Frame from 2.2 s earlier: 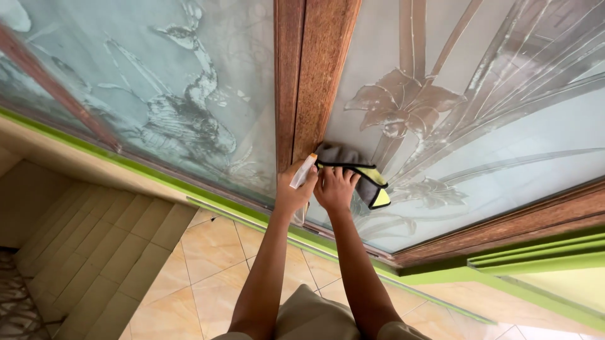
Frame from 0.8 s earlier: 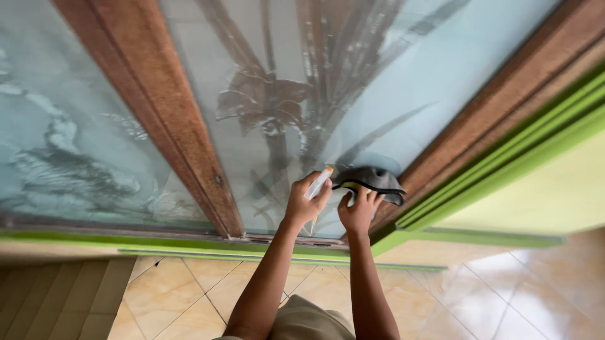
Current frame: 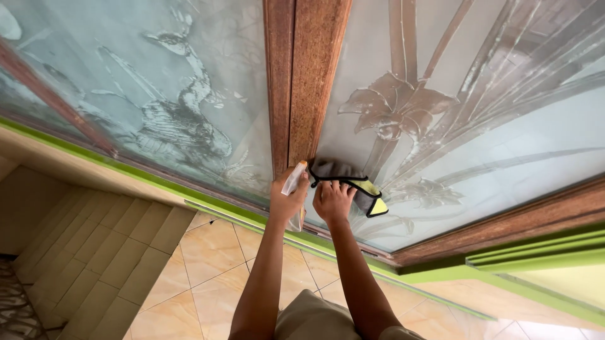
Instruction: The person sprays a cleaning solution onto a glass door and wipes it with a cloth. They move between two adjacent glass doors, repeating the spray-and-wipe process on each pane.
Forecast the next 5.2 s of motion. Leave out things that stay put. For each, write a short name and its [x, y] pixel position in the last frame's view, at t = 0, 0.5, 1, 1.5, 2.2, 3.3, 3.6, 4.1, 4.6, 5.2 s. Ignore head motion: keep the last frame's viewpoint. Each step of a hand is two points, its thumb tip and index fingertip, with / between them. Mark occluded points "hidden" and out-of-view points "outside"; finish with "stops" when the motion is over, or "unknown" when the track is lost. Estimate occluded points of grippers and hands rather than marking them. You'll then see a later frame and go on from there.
clear spray bottle with orange nozzle: [295, 183] [334, 192] [419, 207] [432, 207] [327, 204] [277, 166] [268, 167] [272, 158] [296, 167] [368, 183]
gray and yellow cleaning cloth: [348, 182] [409, 182] [494, 200] [464, 210] [366, 186] [328, 187] [341, 175] [332, 176] [357, 174] [416, 191]
left hand: [306, 177]/[308, 180] [347, 187]/[350, 191] [433, 205]/[433, 210] [442, 203]/[444, 208] [337, 194]/[340, 199] [291, 161]/[289, 169] [279, 163]/[280, 169] [287, 154]/[287, 154] [311, 164]/[311, 168] [381, 182]/[383, 184]
right hand: [319, 186]/[325, 183] [377, 186]/[387, 174] [470, 209]/[494, 185] [438, 219]/[454, 195] [338, 199]/[344, 173] [303, 200]/[310, 176] [320, 190]/[328, 168] [312, 185]/[320, 170] [334, 173]/[345, 160] [390, 200]/[404, 183]

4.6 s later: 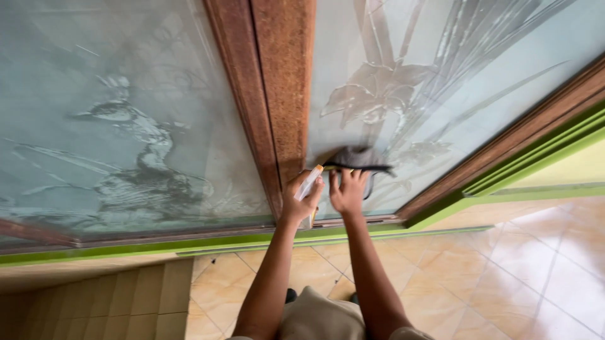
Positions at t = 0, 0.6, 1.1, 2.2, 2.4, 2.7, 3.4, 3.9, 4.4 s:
clear spray bottle with orange nozzle: [307, 187] [381, 173] [434, 162] [319, 193] [303, 195] [297, 194] [358, 190] [435, 169] [378, 178]
gray and yellow cleaning cloth: [357, 164] [413, 157] [472, 148] [365, 174] [344, 177] [342, 162] [411, 146] [456, 153] [399, 156]
left hand: [321, 178]/[323, 182] [393, 167]/[396, 169] [447, 156]/[448, 161] [329, 182]/[332, 186] [313, 184]/[316, 188] [309, 186]/[311, 188] [368, 184]/[370, 186] [446, 163]/[448, 167] [388, 169]/[390, 170]
right hand: [334, 173]/[340, 156] [393, 174]/[399, 154] [453, 160]/[480, 129] [336, 192]/[348, 164] [320, 198]/[323, 167] [317, 181]/[317, 158] [395, 162]/[399, 142] [450, 160]/[467, 144] [384, 168]/[398, 150]

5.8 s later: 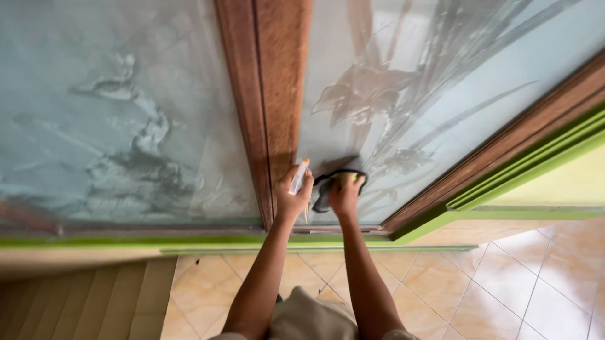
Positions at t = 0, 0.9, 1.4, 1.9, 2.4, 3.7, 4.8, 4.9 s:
clear spray bottle with orange nozzle: [299, 181] [434, 156] [357, 169] [296, 175] [294, 167] [419, 149] [287, 185] [283, 187]
gray and yellow cleaning cloth: [339, 185] [427, 181] [380, 172] [318, 159] [325, 144] [461, 141] [317, 167] [311, 171]
left hand: [307, 172]/[309, 174] [441, 147]/[441, 156] [366, 160]/[368, 162] [304, 164]/[307, 164] [306, 161]/[307, 159] [432, 143]/[434, 147] [293, 173]/[295, 176] [289, 175]/[291, 178]
right hand: [339, 182]/[347, 165] [432, 170]/[448, 153] [381, 188]/[378, 168] [312, 173]/[314, 161] [318, 159]/[320, 140] [462, 143]/[472, 129] [296, 177]/[304, 159] [291, 182]/[294, 167]

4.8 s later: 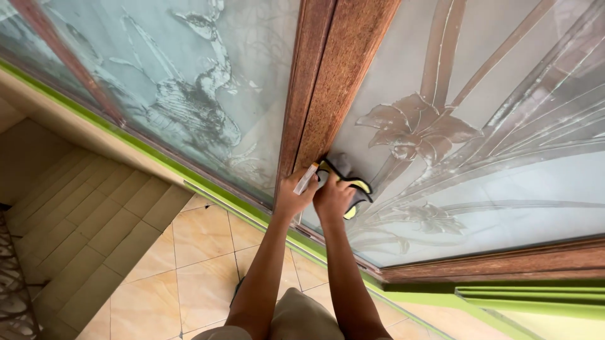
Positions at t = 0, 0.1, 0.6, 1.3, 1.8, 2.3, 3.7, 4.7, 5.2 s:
clear spray bottle with orange nozzle: [304, 182] [300, 182] [300, 186] [345, 199] [428, 244] [385, 213] [376, 197] [487, 245] [411, 211]
gray and yellow cleaning cloth: [345, 182] [338, 183] [350, 202] [394, 222] [448, 250] [439, 223] [425, 222] [486, 258] [444, 212]
left hand: [315, 175]/[316, 179] [311, 174]/[312, 178] [311, 183]/[312, 186] [356, 199]/[357, 203] [441, 250]/[433, 248] [399, 216]/[396, 220] [394, 196]/[395, 200] [509, 245]/[500, 257] [427, 204]/[428, 211]
right hand: [321, 181]/[336, 168] [314, 183]/[325, 171] [350, 208]/[358, 194] [389, 230]/[416, 219] [439, 259]/[466, 245] [420, 214]/[455, 213] [425, 227]/[434, 222] [464, 259]/[507, 251] [428, 225]/[438, 203]

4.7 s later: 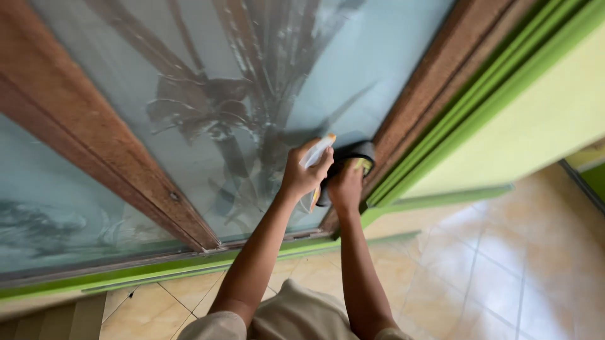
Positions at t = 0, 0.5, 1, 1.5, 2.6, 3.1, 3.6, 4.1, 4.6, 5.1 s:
clear spray bottle with orange nozzle: [316, 160] [244, 173] [159, 193] [15, 218] outside outside outside outside outside outside
gray and yellow cleaning cloth: [349, 164] [291, 152] [248, 143] [124, 171] outside outside outside outside outside outside
left hand: [329, 149]/[329, 162] [252, 158]/[258, 163] [169, 176]/[175, 182] [24, 200]/[30, 202] outside outside outside outside outside outside
right hand: [337, 176]/[357, 150] [289, 170]/[281, 148] [241, 156]/[242, 126] [126, 178]/[108, 159] outside outside outside outside outside outside

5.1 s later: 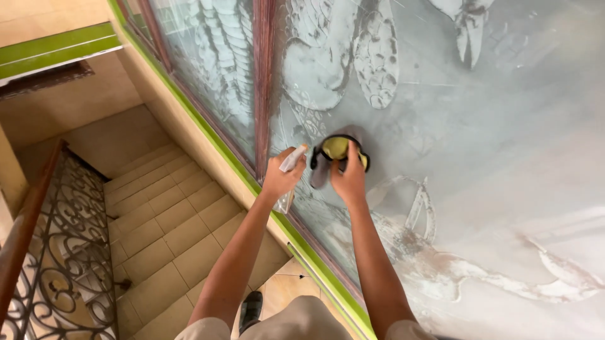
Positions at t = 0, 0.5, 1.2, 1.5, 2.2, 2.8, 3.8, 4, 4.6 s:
clear spray bottle with orange nozzle: [291, 166] [304, 161] [402, 225] [450, 266] [452, 280] [321, 183] [265, 135] [290, 149] [434, 269]
gray and yellow cleaning cloth: [339, 153] [365, 179] [439, 280] outside [511, 334] [395, 205] [324, 141] [361, 167] [526, 322]
left hand: [302, 160]/[299, 165] [316, 159]/[315, 162] [417, 230]/[415, 235] [468, 275]/[463, 279] [470, 285]/[469, 290] [334, 182]/[336, 183] [276, 131]/[279, 134] [303, 145]/[306, 147] [453, 276]/[454, 281]
right hand: [337, 161]/[351, 136] [363, 191]/[365, 174] [418, 283]/[426, 284] [514, 329]/[576, 333] [478, 316]/[507, 318] [370, 201]/[376, 190] [310, 149]/[308, 133] [346, 175]/[347, 156] [484, 309]/[505, 312]

